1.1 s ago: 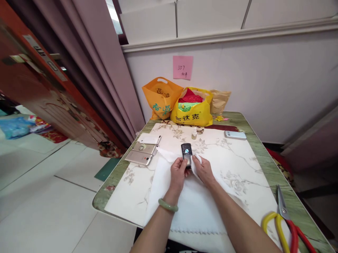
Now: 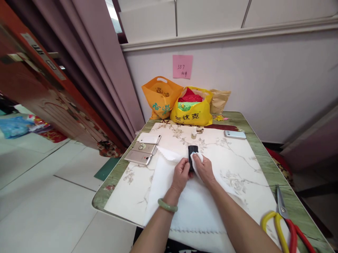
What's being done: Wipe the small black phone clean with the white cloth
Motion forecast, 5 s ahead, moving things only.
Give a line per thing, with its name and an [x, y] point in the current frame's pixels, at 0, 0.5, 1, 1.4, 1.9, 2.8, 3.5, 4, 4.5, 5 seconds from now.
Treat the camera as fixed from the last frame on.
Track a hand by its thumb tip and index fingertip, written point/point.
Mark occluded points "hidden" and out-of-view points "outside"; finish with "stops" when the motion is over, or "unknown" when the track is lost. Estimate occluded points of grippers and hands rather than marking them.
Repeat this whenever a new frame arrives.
small black and silver-blue phone: [193, 157] [186, 163] [183, 157] [189, 162] [188, 163] [188, 160] [190, 160] [196, 162] [188, 154] [188, 154]
left hand: [191, 163]/[192, 167] [185, 158]/[183, 163] [181, 158]/[179, 156] [192, 164]/[189, 165] [192, 166]/[189, 166] [185, 159]/[187, 163] [187, 160]/[190, 164] [195, 164]/[195, 166] [188, 160]/[188, 163] [189, 160]/[188, 163]
right hand: [194, 155]/[195, 162] [189, 160]/[191, 164] [191, 158]/[191, 158] [200, 152]/[198, 159] [194, 155]/[197, 158] [194, 156]/[195, 157] [196, 154]/[196, 157] [205, 149]/[201, 155] [193, 156]/[193, 159] unknown

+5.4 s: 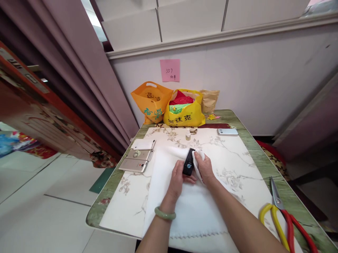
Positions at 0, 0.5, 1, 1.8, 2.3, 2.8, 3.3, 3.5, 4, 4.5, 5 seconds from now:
left hand: [184, 163]/[188, 166] [193, 169]/[190, 164] [193, 170]/[191, 166] [191, 168]/[188, 165] [189, 167]/[183, 161] [188, 168]/[186, 159] [190, 170]/[188, 161] [191, 171]/[189, 161] [192, 171]/[190, 163] [186, 170]/[189, 165] [183, 169]/[186, 165]
right hand: [196, 152]/[194, 157] [196, 152]/[194, 158] [195, 153]/[195, 156] [188, 159]/[191, 158] [188, 160]/[191, 157] [195, 153]/[195, 160] [193, 154]/[195, 157] [199, 152]/[197, 159] [200, 151]/[199, 159] stops

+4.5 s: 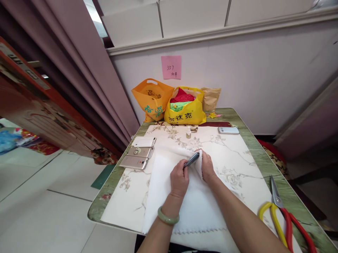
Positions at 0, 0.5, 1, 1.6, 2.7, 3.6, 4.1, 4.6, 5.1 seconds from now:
small black and silver-blue phone: [191, 160] [190, 160] [189, 160] [189, 157] [183, 161] [183, 163] [180, 159] [185, 165] [177, 158]
left hand: [186, 168]/[188, 162] [183, 167]/[186, 163] [182, 167]/[185, 163] [189, 166]/[187, 164] [189, 166]/[189, 170] [182, 162]/[183, 162] [182, 162]/[183, 163] [187, 165]/[187, 166] [178, 161]/[181, 160]
right hand: [202, 150]/[195, 153] [201, 150]/[197, 156] [200, 150]/[196, 158] [190, 155]/[192, 160] [193, 153]/[194, 159] [187, 158]/[190, 165] [186, 159]/[187, 165] [206, 150]/[195, 153] [182, 164]/[184, 163]

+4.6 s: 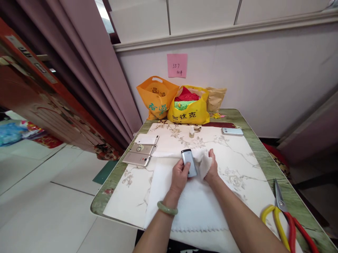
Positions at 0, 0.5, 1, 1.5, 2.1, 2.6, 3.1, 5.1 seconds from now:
small black and silver-blue phone: [189, 164] [180, 156] [189, 163] [190, 165] [182, 160] [183, 158] [178, 159] hidden
left hand: [190, 163]/[190, 165] [182, 159]/[184, 159] [190, 163]/[192, 164] [192, 164]/[194, 166] [181, 159]/[184, 160] [181, 159]/[186, 161] [174, 157]/[180, 156] unknown
right hand: [210, 150]/[198, 152] [186, 162]/[187, 161] [193, 154]/[194, 160] [195, 154]/[196, 160] [199, 152]/[198, 160] [189, 158]/[195, 146] [182, 171]/[180, 161] [190, 158]/[190, 158]

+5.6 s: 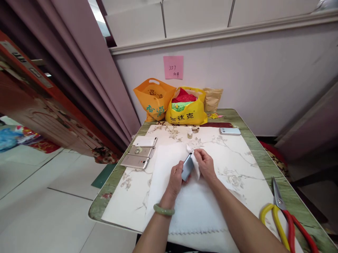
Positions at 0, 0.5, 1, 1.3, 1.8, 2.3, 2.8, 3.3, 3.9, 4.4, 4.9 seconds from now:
small black and silver-blue phone: [187, 167] [187, 168] [186, 168] [187, 167] [193, 167] [191, 163] [191, 160] [189, 153] [180, 157] [180, 166] [183, 164]
white cloth: [190, 195] [190, 196] [190, 197] [190, 196] [194, 192] [195, 188] [197, 190] [194, 186] [190, 183] [187, 189] [187, 189]
left hand: [182, 161]/[190, 171] [187, 163]/[190, 171] [186, 164]/[190, 168] [186, 165]/[190, 167] [194, 164]/[196, 166] [184, 154]/[194, 167] [185, 153]/[191, 158] [193, 159]/[185, 150] [175, 150]/[183, 149] [179, 153]/[185, 154] [174, 151]/[182, 154]
right hand: [196, 152]/[195, 153] [202, 150]/[200, 153] [189, 158]/[194, 158] [196, 153]/[198, 157] [210, 145]/[206, 148] [194, 152]/[196, 152] [194, 152]/[197, 154] [201, 146]/[200, 156] [201, 147]/[198, 152] [184, 162]/[183, 158] [186, 159]/[184, 156]

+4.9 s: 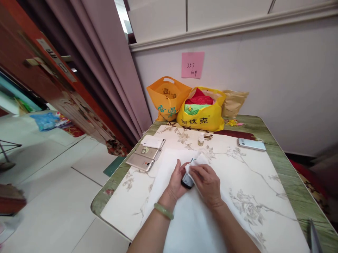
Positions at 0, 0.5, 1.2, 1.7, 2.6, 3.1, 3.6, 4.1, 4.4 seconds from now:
small black and silver-blue phone: [189, 176] [189, 173] [193, 179] [192, 179] [192, 176] [188, 172] [185, 168] [195, 178] [201, 173]
white cloth: [190, 209] [190, 209] [192, 210] [192, 210] [193, 210] [196, 212] [196, 213] [197, 213] [199, 211]
left hand: [180, 159]/[189, 163] [190, 168]/[191, 161] [197, 173]/[197, 162] [195, 169]/[197, 165] [192, 166]/[194, 169] [185, 163]/[186, 163] [182, 162]/[183, 168] [197, 168]/[197, 173] [205, 176]/[199, 168]
right hand: [193, 172]/[191, 168] [194, 172]/[192, 170] [199, 169]/[200, 170] [200, 166]/[201, 167] [202, 165]/[203, 165] [193, 171]/[196, 176] [190, 176]/[195, 181] [202, 166]/[203, 171] [208, 162]/[210, 170]

